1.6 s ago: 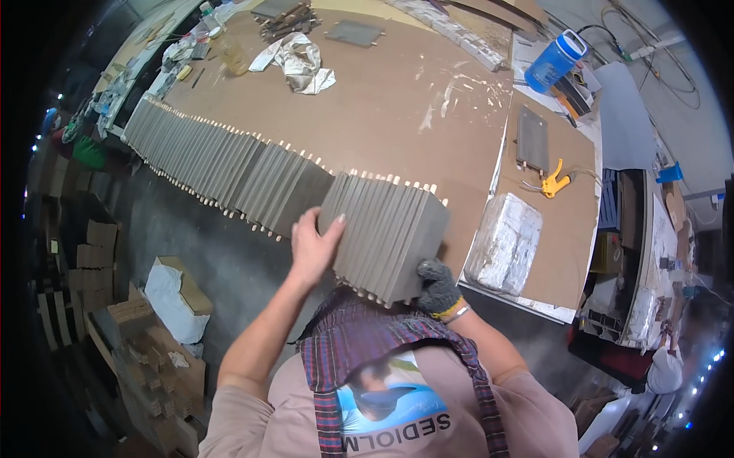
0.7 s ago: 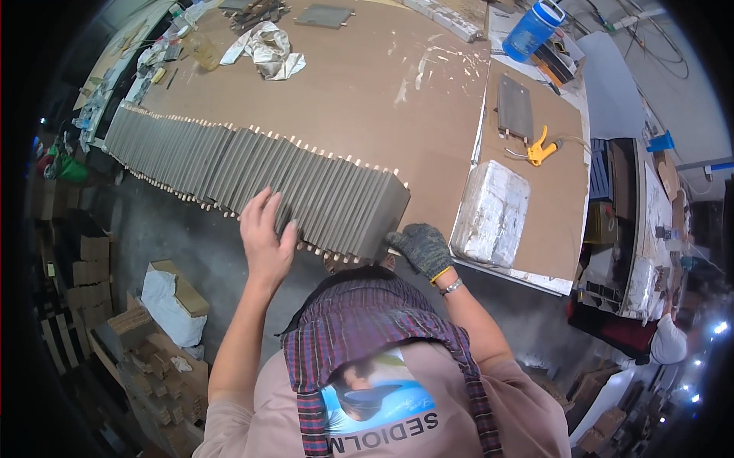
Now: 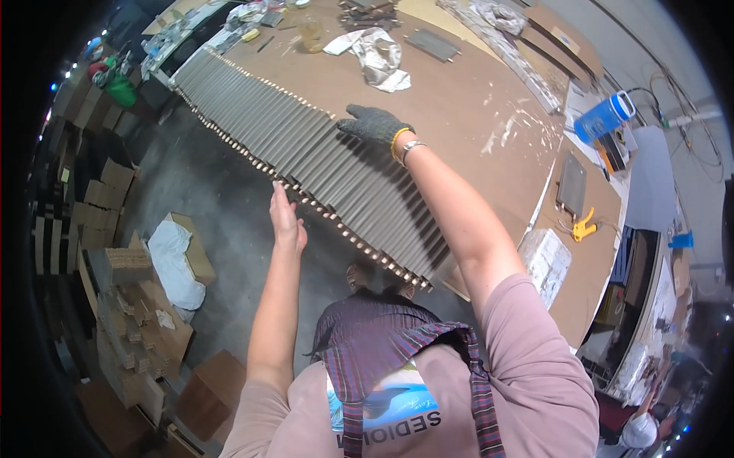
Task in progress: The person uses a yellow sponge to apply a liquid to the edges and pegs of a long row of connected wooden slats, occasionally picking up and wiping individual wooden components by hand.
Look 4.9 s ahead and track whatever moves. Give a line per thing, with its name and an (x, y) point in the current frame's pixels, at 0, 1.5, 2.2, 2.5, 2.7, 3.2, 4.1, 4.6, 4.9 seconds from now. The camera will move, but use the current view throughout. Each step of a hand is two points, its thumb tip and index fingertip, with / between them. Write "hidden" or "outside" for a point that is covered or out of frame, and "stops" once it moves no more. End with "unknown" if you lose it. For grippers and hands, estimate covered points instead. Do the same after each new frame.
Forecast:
pair of grey pegged slats: hidden hidden hidden hidden hidden (462, 256) (447, 254) (459, 256) (475, 266)
left hand: (275, 179)/(280, 188) (297, 173)/(276, 177) (301, 184)/(273, 172) (265, 229)/(247, 208) (298, 245)/(298, 225) (427, 275)/(437, 267) (400, 282)/(399, 283) (425, 290)/(443, 271) (432, 292)/(444, 267)
right hand: (336, 128)/(348, 108) (316, 136)/(315, 109) (320, 126)/(326, 105) (459, 139)/(466, 121) (548, 223)/(550, 208) (473, 268)/(478, 253) (449, 243)/(465, 203) (458, 254)/(475, 219) (474, 262)/(489, 231)

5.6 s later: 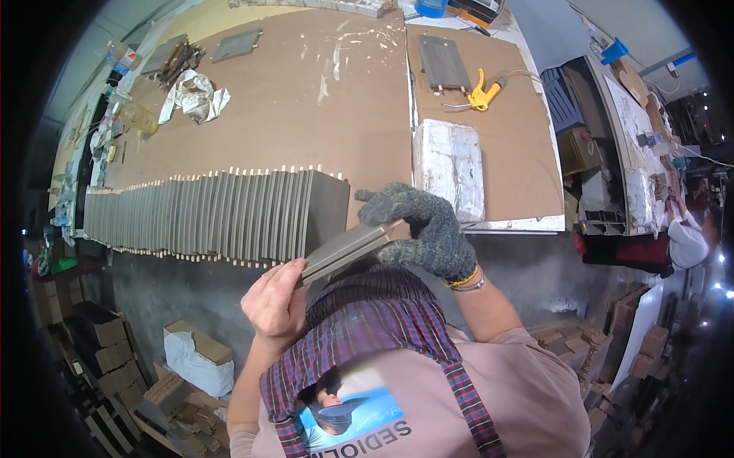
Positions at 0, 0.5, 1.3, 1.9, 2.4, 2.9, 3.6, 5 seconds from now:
pair of grey pegged slats: (350, 251) (357, 220) (435, 63) (440, 59) stops
left hand: (294, 279)/(297, 261) (237, 263)/(231, 244) (271, 307)/(271, 301) (302, 278)/(266, 262) (303, 274)/(277, 247) (271, 268)/(238, 250) (262, 286)/(243, 278) (231, 367)/(232, 364)
right hand: (376, 258)/(372, 220) (394, 190)/(395, 179) (453, 84)/(459, 76) (316, 200)/(289, 155) (309, 202)/(279, 168) (256, 193)/(232, 155) (249, 200)/(226, 164) (188, 182)/(194, 154)

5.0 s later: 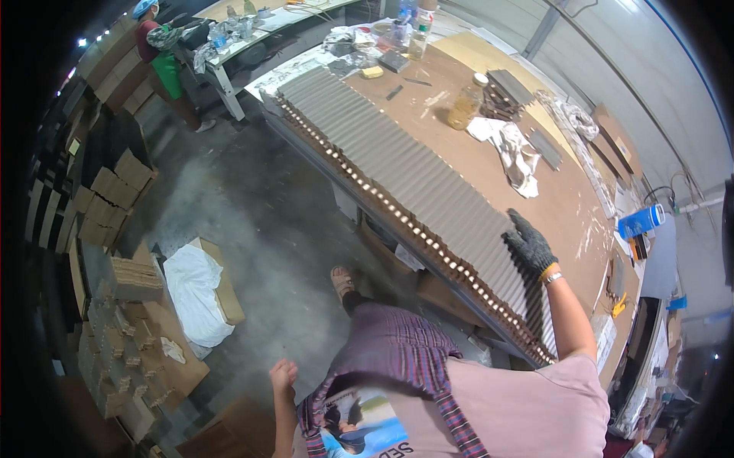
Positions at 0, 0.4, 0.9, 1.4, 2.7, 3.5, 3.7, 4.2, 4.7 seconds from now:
small stack of grey pegged slats: hidden hidden hidden (121, 272) (121, 272) (121, 272) (122, 272) (121, 261) (118, 237)
left hand: (288, 361)/(288, 357) (259, 294)/(259, 292) (244, 334)/(247, 335) (186, 298)/(190, 299) (145, 283)/(149, 284) (119, 278)/(121, 289) (117, 270)/(121, 281) (115, 261)/(117, 271) (113, 253)/(116, 260)
right hand: (505, 232)/(511, 211) (342, 194)/(343, 177) (221, 222)/(217, 216) (166, 222)/(166, 221) (132, 238)/(132, 244) (127, 271)/(129, 271) (125, 268)/(126, 269) (127, 261)/(126, 262) (122, 233)/(123, 232)

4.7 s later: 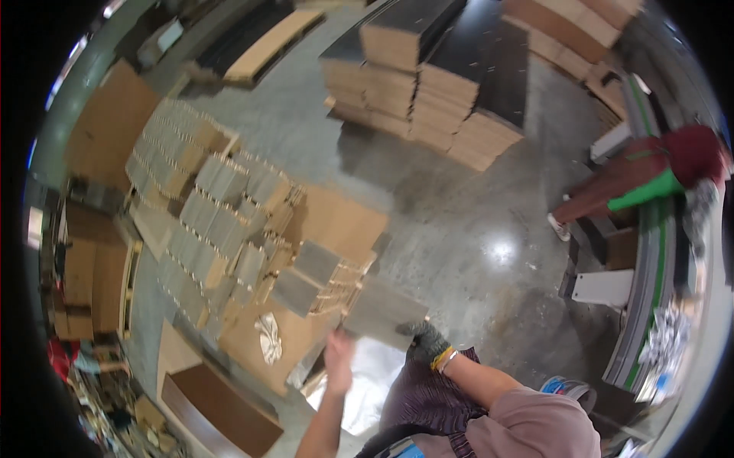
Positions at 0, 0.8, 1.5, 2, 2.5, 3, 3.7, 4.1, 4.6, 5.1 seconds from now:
small stack of grey pegged slats: (384, 311) outside outside outside hidden outside stops
left hand: (352, 344)/(341, 326) outside/(475, 445) outside unknown
right hand: (399, 333)/(401, 325) outside outside unknown

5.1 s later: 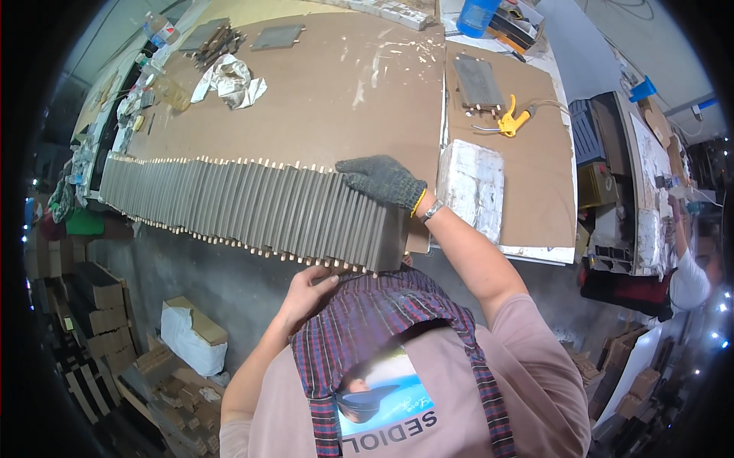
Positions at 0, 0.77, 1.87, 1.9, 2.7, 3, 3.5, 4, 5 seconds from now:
crumpled white rag: (229, 81) (229, 81) (229, 81) (229, 81) (229, 81) (243, 83) (218, 154) (215, 122) (241, 123)
left hand: (337, 278)/(336, 273) (333, 285)/(333, 277) (212, 194)/(223, 185) (211, 181)/(220, 174) (223, 94)/(220, 85) (246, 93)/(248, 85) (205, 115)/(219, 93) (192, 114)/(188, 95) (287, 263)/(292, 261)
right hand: (348, 179)/(340, 170) (400, 206)/(396, 159) (379, 208)/(383, 177) (378, 209)/(382, 177) (374, 205)/(387, 181) (370, 204)/(385, 181) (366, 202)/(379, 176) (320, 174)/(325, 144) (274, 182)/(286, 167)

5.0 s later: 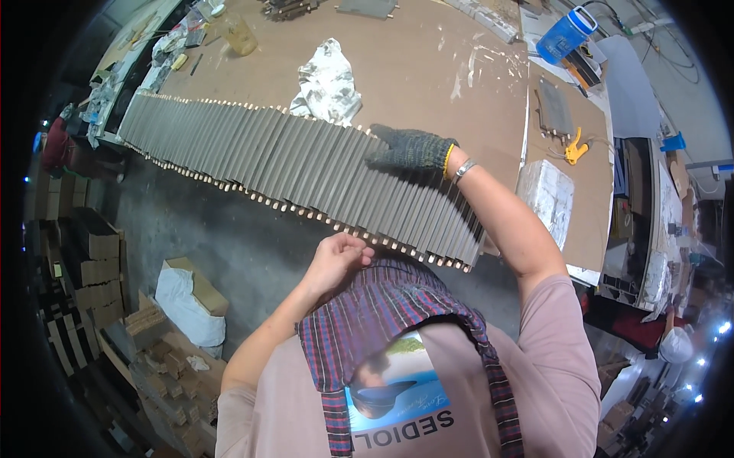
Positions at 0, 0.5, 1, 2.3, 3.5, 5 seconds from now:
left hand: (359, 245)/(364, 244) (346, 244)/(346, 239) (354, 240)/(348, 236) (249, 191)/(265, 183) (195, 199)/(207, 193) (182, 131)/(163, 131)
right hand: (370, 154)/(375, 141) (343, 131)/(342, 139) (345, 131)/(342, 123) (298, 106)/(292, 110) (259, 56)/(260, 51) (215, 143)/(204, 114)

